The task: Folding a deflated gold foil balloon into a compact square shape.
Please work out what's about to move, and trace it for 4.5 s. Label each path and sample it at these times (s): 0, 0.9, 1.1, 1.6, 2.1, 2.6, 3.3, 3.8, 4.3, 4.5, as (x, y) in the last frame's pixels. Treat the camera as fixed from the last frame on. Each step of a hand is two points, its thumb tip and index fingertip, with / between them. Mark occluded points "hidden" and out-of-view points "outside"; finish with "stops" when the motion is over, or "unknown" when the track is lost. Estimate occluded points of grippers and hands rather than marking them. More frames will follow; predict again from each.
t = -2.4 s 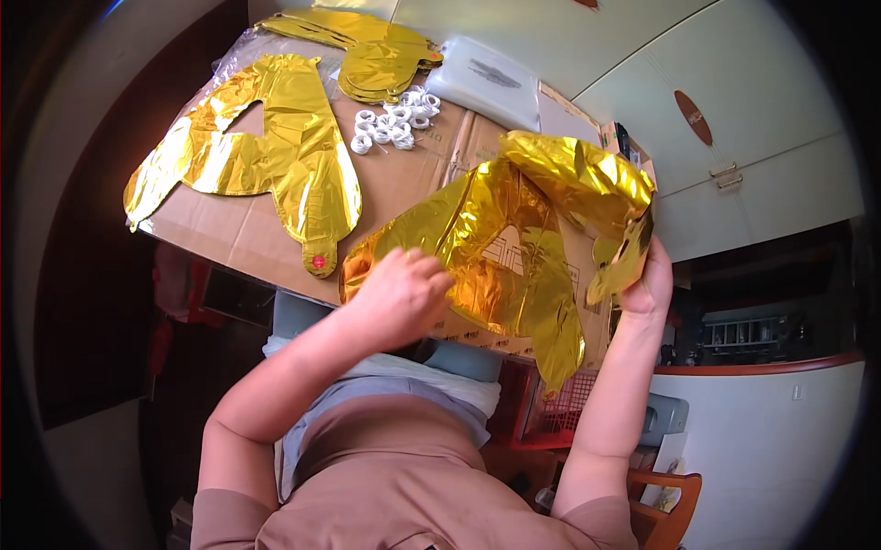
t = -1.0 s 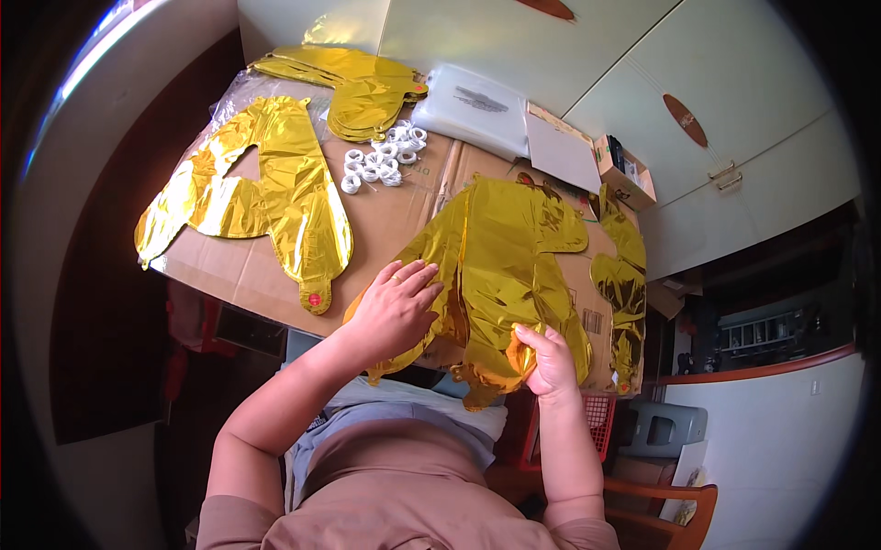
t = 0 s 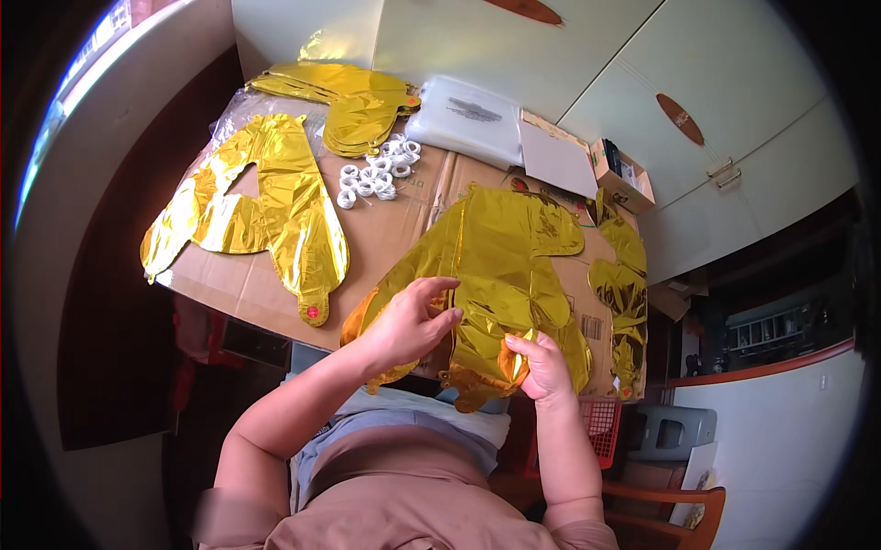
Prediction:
left hand: (456, 312)/(451, 284) (403, 322)/(399, 293) (402, 323)/(399, 294) (394, 324)/(389, 292) (377, 342)/(372, 309) (343, 366)/(331, 343) (396, 368)/(388, 357) (460, 388)/(458, 379) (436, 336)/(448, 304) (437, 337)/(448, 304)
right hand: (510, 333)/(507, 335) (498, 339)/(494, 337) (495, 340)/(492, 338) (490, 338)/(488, 335) (490, 338)/(488, 337) (513, 352)/(516, 353) (481, 315)/(480, 281) (487, 305)/(482, 279) (494, 278)/(483, 266) (484, 242)/(469, 230)

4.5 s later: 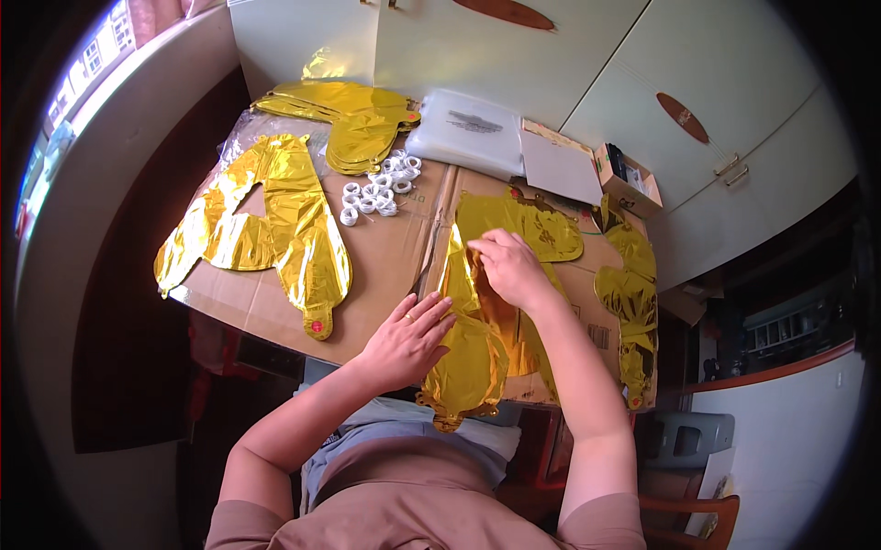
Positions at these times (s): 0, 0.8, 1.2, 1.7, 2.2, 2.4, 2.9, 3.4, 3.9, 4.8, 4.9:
left hand: (441, 350)/(452, 317) (447, 358)/(456, 320) (446, 359)/(456, 320) (439, 386)/(454, 346) (429, 368)/(446, 354) (436, 324)/(448, 309) (435, 382)/(442, 356) (451, 333)/(459, 326) (466, 288)/(467, 247) unknown
right hand: (487, 254)/(472, 243) (458, 234)/(465, 215) (450, 238)/(453, 217) (448, 261)/(448, 235) (449, 262)/(449, 232) (447, 262)/(446, 231) (448, 242)/(444, 231) (468, 353)/(472, 349) (458, 371)/(460, 364) (572, 332)/(596, 319) (572, 347)/(592, 341)

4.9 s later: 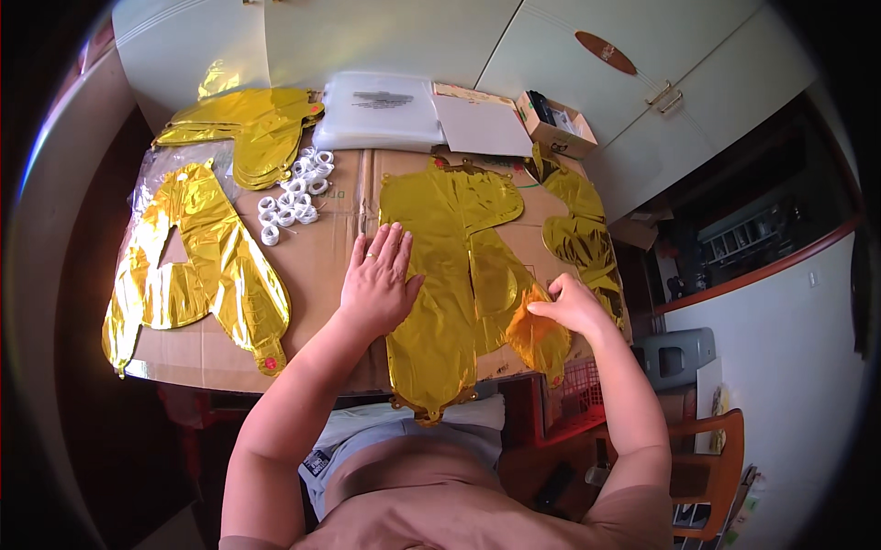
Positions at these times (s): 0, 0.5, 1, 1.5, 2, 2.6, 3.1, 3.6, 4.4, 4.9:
gold foil letter balloon bundle: (447, 278) (442, 279) (430, 269) (427, 280) stops
right hand: (535, 306)/(554, 295) (493, 294)/(496, 295) (397, 322)/(419, 314) (456, 314)/(462, 272) (455, 322)/(458, 275) (451, 321)/(457, 275) (456, 307)/(459, 262) (439, 245)/(448, 207) (445, 234)/(454, 199) (445, 266)/(455, 221)

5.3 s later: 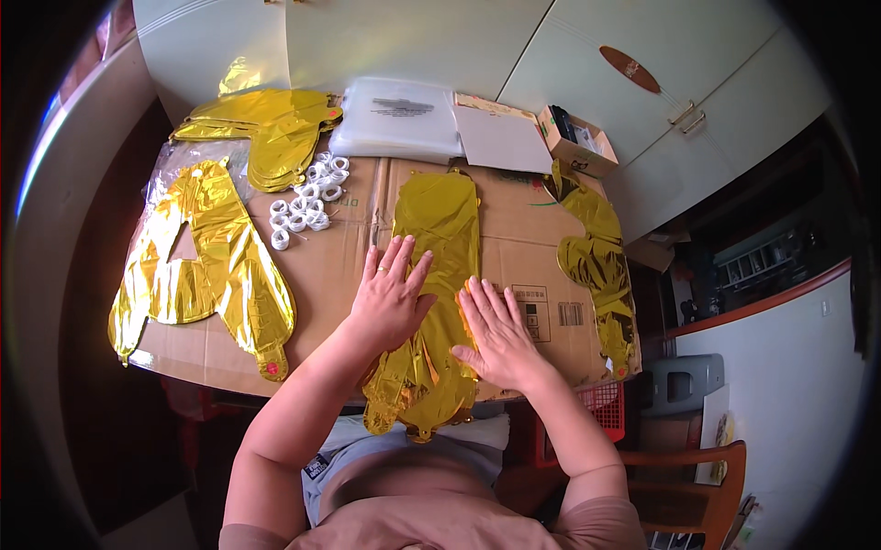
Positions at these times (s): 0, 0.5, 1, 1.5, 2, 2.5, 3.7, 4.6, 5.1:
left hand: (430, 298)/(427, 252) (429, 295)/(432, 250) (470, 275)/(477, 250) (469, 258)/(471, 225) (473, 254)/(469, 214) (472, 254)/(469, 210) (467, 271)/(473, 251) stops

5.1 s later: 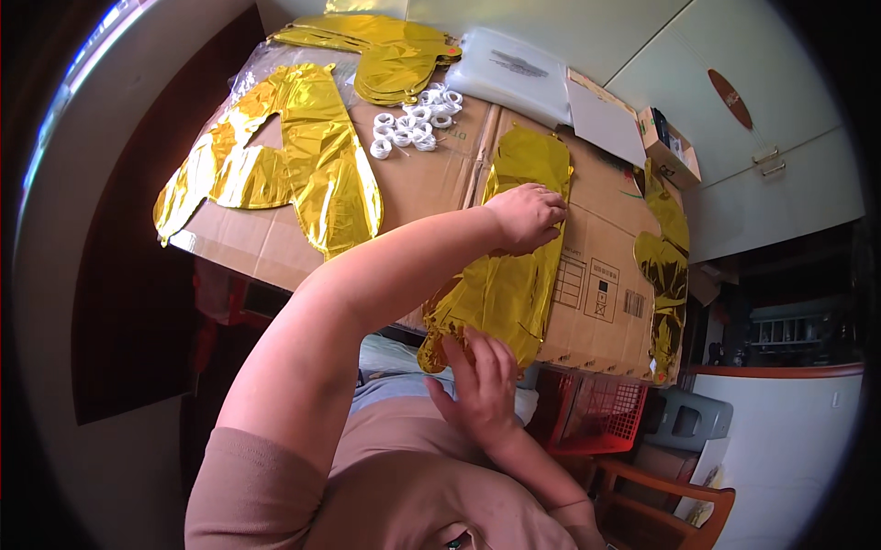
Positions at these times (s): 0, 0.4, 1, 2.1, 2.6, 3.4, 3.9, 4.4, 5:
gold foil letter balloon bundle: (515, 257) (524, 257) (529, 261) (511, 254) (510, 254) (509, 257) (509, 265) (507, 295) (502, 323)
right hand: (438, 376)/(452, 339) (485, 332)/(488, 325) (510, 328)/(504, 330) (508, 365)/(528, 317) (526, 360)/(530, 333) (523, 352)/(518, 334) (536, 353)/(538, 341) (526, 392)/(528, 375) (529, 413)/(533, 396)

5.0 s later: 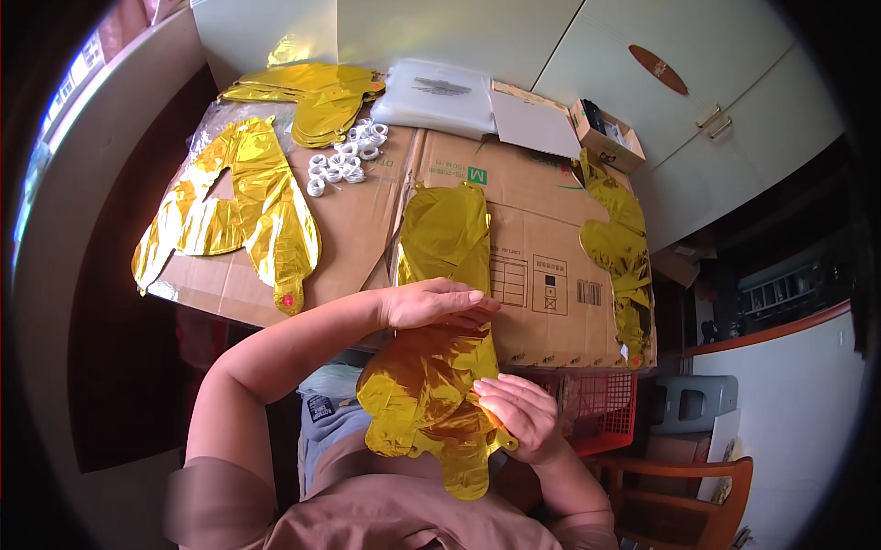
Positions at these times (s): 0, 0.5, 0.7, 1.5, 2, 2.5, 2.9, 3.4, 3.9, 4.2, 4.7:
gold foil letter balloon bundle: (443, 330) (455, 298) (454, 253) (451, 257) (451, 256) (453, 255) (453, 254) (455, 256) (440, 268) (441, 268) (444, 277)
left hand: (480, 293)/(496, 308) (492, 267)/(500, 300) (440, 249)/(475, 262) (447, 250)/(478, 266) (445, 250)/(478, 268) (442, 253)/(475, 265) (442, 256)/(473, 269) (440, 255)/(475, 266) (408, 304)/(415, 296) (408, 338)/(405, 303) (406, 345)/(394, 280)
right hand: (484, 413)/(484, 396) (519, 331)/(516, 304) (496, 240)/(493, 233) (487, 335)/(493, 330) (483, 336)/(489, 335) (482, 333)/(487, 333) (483, 333)/(486, 333) (483, 330)/(486, 334) (481, 328)/(491, 335) (484, 330)/(492, 336) (490, 341)/(498, 345)

